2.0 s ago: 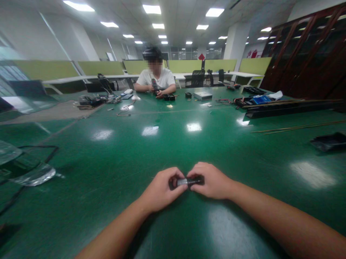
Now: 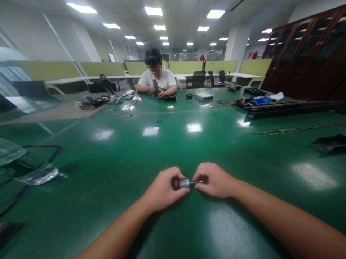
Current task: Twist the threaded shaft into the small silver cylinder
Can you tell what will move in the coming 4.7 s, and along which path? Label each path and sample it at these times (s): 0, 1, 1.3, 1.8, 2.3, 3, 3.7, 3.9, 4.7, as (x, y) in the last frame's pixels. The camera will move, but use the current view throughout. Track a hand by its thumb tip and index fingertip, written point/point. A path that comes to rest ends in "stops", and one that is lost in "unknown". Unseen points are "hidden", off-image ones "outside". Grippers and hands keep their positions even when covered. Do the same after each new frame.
left hand: (187, 190)/(183, 184) (187, 190)/(183, 184) (187, 190)/(183, 185) (187, 190)/(183, 185) (188, 190)/(182, 184) (185, 188)/(184, 182) (186, 189)/(184, 183) (188, 182)/(185, 182) (188, 185)/(184, 183)
right hand: (197, 187)/(194, 184) (201, 186)/(199, 183) (202, 185)/(201, 183) (204, 183)/(202, 182) (207, 182)/(205, 179) (194, 189)/(190, 181) (199, 183)/(193, 179) (199, 183)/(193, 180) (193, 185)/(190, 183)

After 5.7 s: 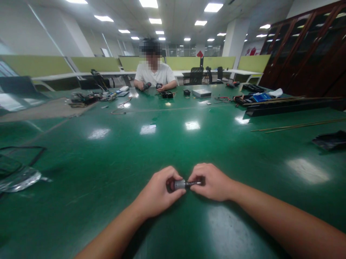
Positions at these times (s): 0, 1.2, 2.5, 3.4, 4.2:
right hand: (193, 188)/(190, 186) (195, 187)/(193, 185) (202, 185)/(201, 183) (187, 189)/(188, 185) (191, 191)/(187, 189)

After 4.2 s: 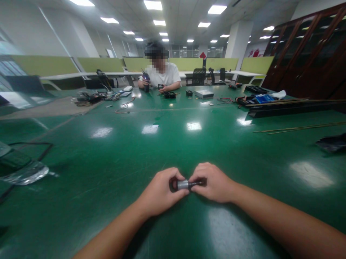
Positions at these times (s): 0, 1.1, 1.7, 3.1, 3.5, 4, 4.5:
right hand: (193, 189)/(189, 187) (197, 189)/(194, 187) (198, 189)/(195, 186) (201, 188)/(201, 186) (204, 184)/(204, 183) (205, 184)/(206, 183) (190, 190)/(190, 185)

